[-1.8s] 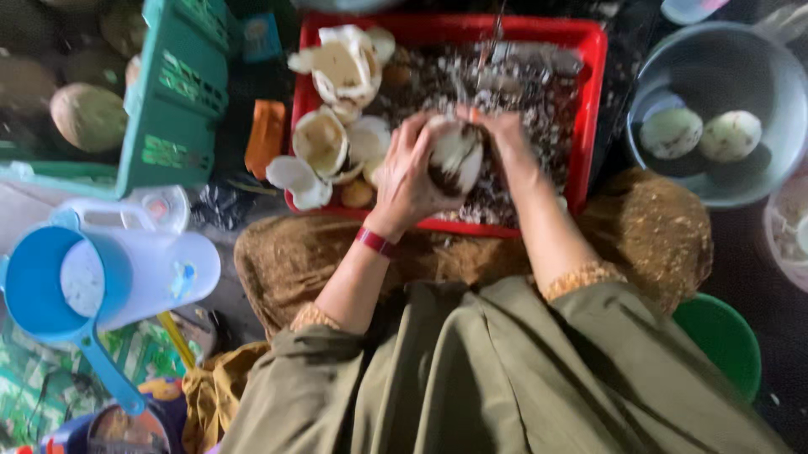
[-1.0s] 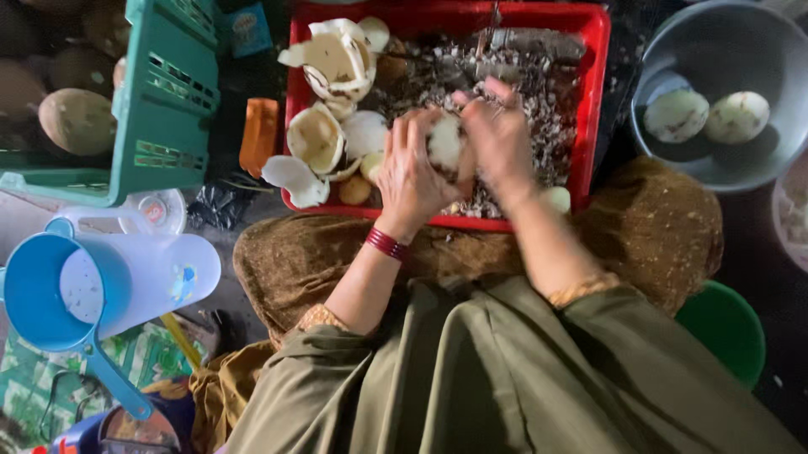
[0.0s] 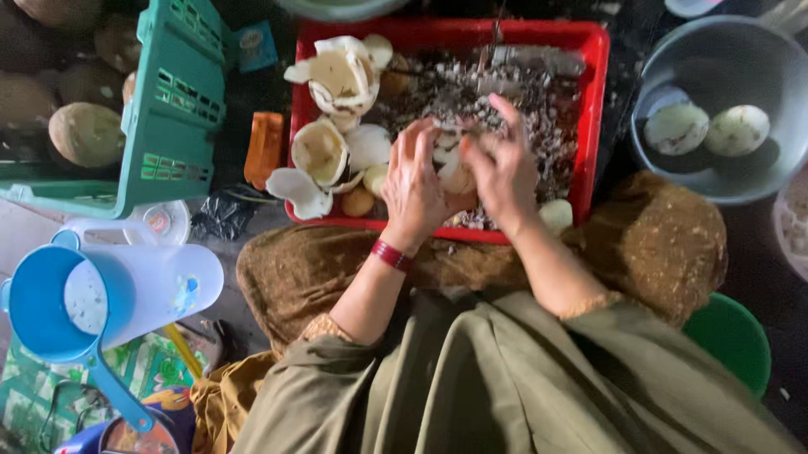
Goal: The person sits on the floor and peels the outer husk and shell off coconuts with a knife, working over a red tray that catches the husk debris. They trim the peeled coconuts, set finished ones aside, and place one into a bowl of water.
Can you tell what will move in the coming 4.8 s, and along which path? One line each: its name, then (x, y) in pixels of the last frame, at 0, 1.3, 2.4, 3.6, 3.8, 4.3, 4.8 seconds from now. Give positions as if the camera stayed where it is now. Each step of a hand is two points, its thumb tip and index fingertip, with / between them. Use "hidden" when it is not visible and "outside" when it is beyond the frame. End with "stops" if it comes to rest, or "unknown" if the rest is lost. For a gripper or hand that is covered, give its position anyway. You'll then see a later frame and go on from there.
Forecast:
metal peeling knife: (460, 129) (455, 88) (415, 149) (459, 127) (460, 92) (444, 136) (482, 94)
left hand: (460, 179)/(441, 126) (473, 193)/(438, 126) (469, 185)/(430, 115) (465, 179)/(428, 113) (475, 191)/(441, 128) (470, 187)/(438, 127) (473, 191)/(431, 118)
right hand: (461, 140)/(462, 121) (462, 122)/(470, 108) (456, 138)/(456, 132) (464, 135)/(463, 137) (467, 127)/(459, 118) (453, 135)/(452, 126) (478, 120)/(465, 117)

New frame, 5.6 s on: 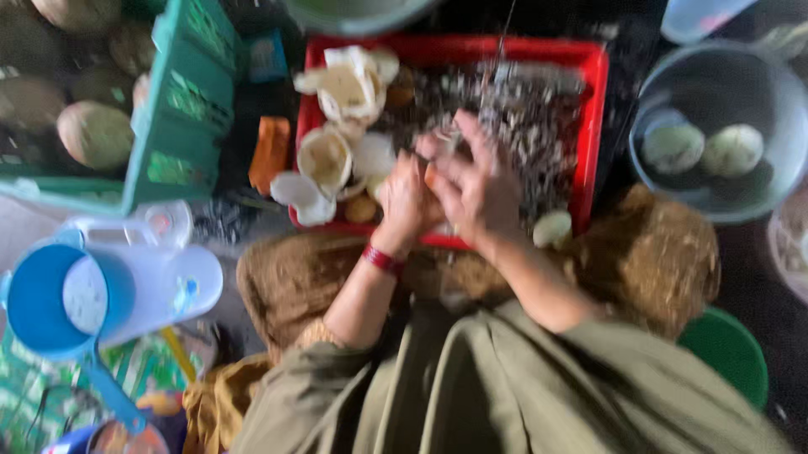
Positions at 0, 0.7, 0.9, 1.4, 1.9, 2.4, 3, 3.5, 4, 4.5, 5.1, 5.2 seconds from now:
partly peeled white coconut: (442, 170) (441, 167) (460, 165) (465, 174) (442, 164) (449, 172) (446, 172) (448, 170) (453, 167) (454, 184) (440, 173) (437, 174)
metal peeling knife: hidden hidden hidden (480, 100) hidden hidden (495, 108) (471, 127) (451, 118) (475, 114) (478, 112) (456, 119)
left hand: (472, 187)/(444, 128) (476, 186)/(454, 133) (477, 197)/(446, 129) (475, 217)/(464, 143) (470, 198)/(428, 137) (469, 196)/(439, 138) (459, 209)/(433, 129) (469, 197)/(444, 131) (471, 198)/(441, 139) (476, 213)/(439, 151) (468, 216)/(404, 138) (463, 206)/(411, 140)
right hand: (446, 153)/(455, 133) (442, 163)/(439, 142) (451, 130)/(450, 125) (483, 124)/(469, 118) (448, 146)/(452, 145) (459, 145)/(459, 141) (487, 132)/(468, 129) (461, 136)/(478, 104) (450, 140)/(456, 129) (485, 135)/(469, 133) (486, 136)/(472, 132) (477, 141)/(464, 134)

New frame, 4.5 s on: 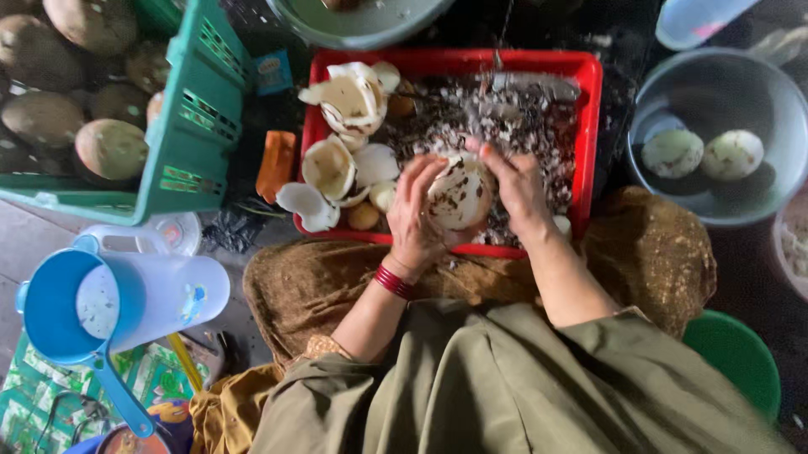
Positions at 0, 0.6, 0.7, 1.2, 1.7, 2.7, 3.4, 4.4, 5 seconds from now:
partly peeled white coconut: (456, 192) (441, 181) (438, 183) (450, 177) (442, 189) (443, 173) stops
metal peeling knife: (475, 124) (478, 122) (457, 129) (464, 136) (429, 151) (471, 124) hidden (463, 125) (453, 114)
left hand: (478, 220)/(440, 159) (470, 224)/(406, 148) (465, 214)/(413, 150) (464, 208)/(440, 137) (473, 205)/(453, 150) (466, 202)/(427, 142) (471, 198)/(435, 150) (461, 202)/(440, 134) (473, 205)/(442, 142)
right hand: (485, 144)/(470, 142) (486, 145)/(473, 141) (478, 150)/(465, 144) (476, 141)/(469, 143) (451, 172)/(454, 166) (480, 138)/(459, 141) (449, 158)/(449, 144) (476, 142)/(467, 144) (463, 149)/(453, 150)

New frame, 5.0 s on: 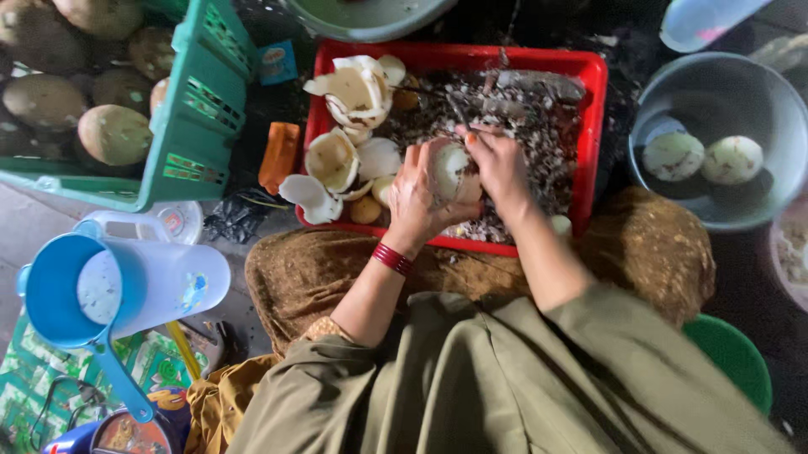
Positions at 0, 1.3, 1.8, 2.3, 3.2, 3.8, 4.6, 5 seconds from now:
partly peeled white coconut: (452, 174) (460, 128) (463, 174) (457, 175) (462, 176) (452, 179) (460, 171) (466, 169)
metal peeling knife: (458, 113) (486, 65) (492, 131) hidden hidden hidden hidden hidden
left hand: (475, 205)/(447, 141) (485, 161)/(445, 96) (474, 216)/(445, 137) (479, 216)/(450, 144) (484, 215)/(450, 135) (478, 207)/(455, 145) (473, 202)/(460, 147) (472, 202)/(458, 136)
right hand: (467, 149)/(458, 150) (492, 97)/(485, 92) (485, 150)/(470, 161) (470, 154)/(465, 147) (488, 153)/(469, 149) (473, 172)/(470, 171) (471, 156)/(486, 130) (467, 143)/(466, 139)

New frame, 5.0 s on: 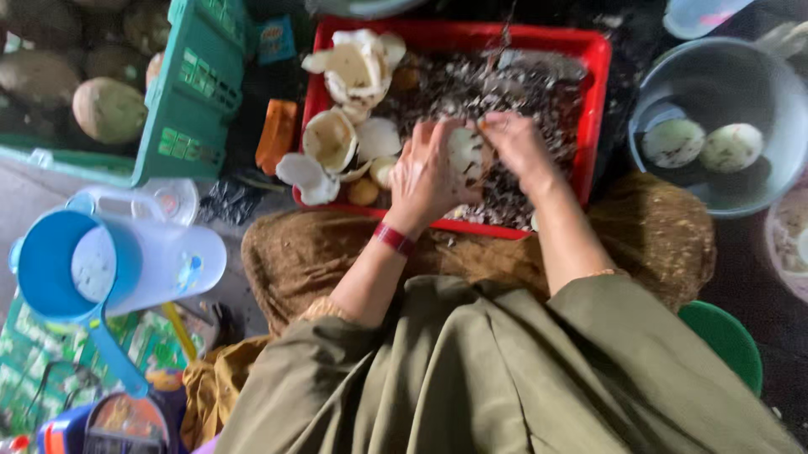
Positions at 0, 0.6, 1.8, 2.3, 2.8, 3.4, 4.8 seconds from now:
partly peeled white coconut: (462, 156) (448, 163) (453, 161) (453, 170) (442, 162) (435, 151) (454, 169)
metal peeling knife: hidden hidden (459, 114) (443, 115) (479, 115) (478, 117) (488, 103)
left hand: (468, 190)/(454, 123) (470, 183)/(451, 123) (464, 194)/(454, 129) (473, 194)/(456, 128) (451, 190)/(420, 125) (450, 182)/(411, 126) (453, 168)/(455, 137)
right hand: (463, 131)/(462, 127) (459, 134)/(465, 123) (454, 132)/(437, 135) (468, 131)/(468, 124) (492, 135)/(473, 134) (492, 132)/(481, 140) (494, 153)/(488, 138)

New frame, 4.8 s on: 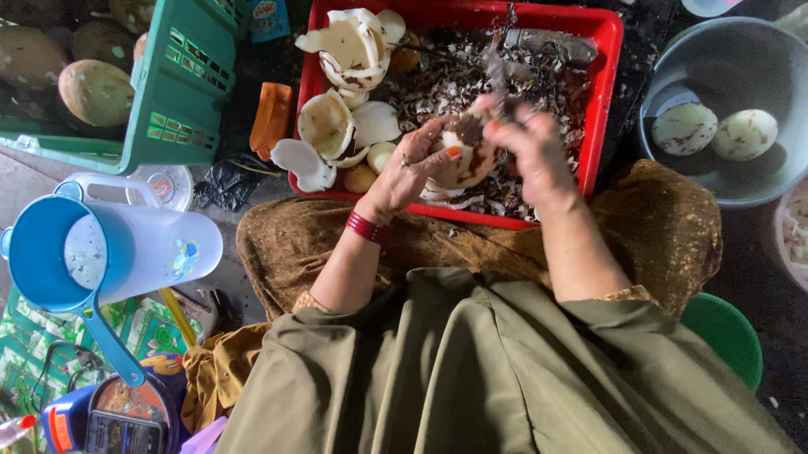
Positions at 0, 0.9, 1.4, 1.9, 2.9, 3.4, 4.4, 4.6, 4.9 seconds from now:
partly peeled white coconut: (458, 154) (459, 143) (453, 146) (459, 151) (470, 152) (465, 155) (449, 157) (483, 124) (461, 125)
metal peeling knife: (496, 83) (484, 67) (486, 75) (488, 83) (487, 85) (472, 99) hidden hidden hidden
left hand: (458, 153)/(461, 119) (475, 175)/(449, 110) (472, 166)/(453, 109) (478, 175)/(450, 132) (477, 177)/(462, 136) (484, 185)/(465, 134) (406, 123)/(425, 122) (433, 121)/(428, 101) (445, 151)/(439, 102)
right hand: (502, 136)/(496, 121) (478, 98)/(472, 110) (466, 119)/(467, 122) (487, 114)/(472, 101) (482, 110)/(474, 104) (482, 116)/(498, 102) (490, 128)/(473, 111) (498, 126)/(491, 106) (501, 111)/(500, 85)

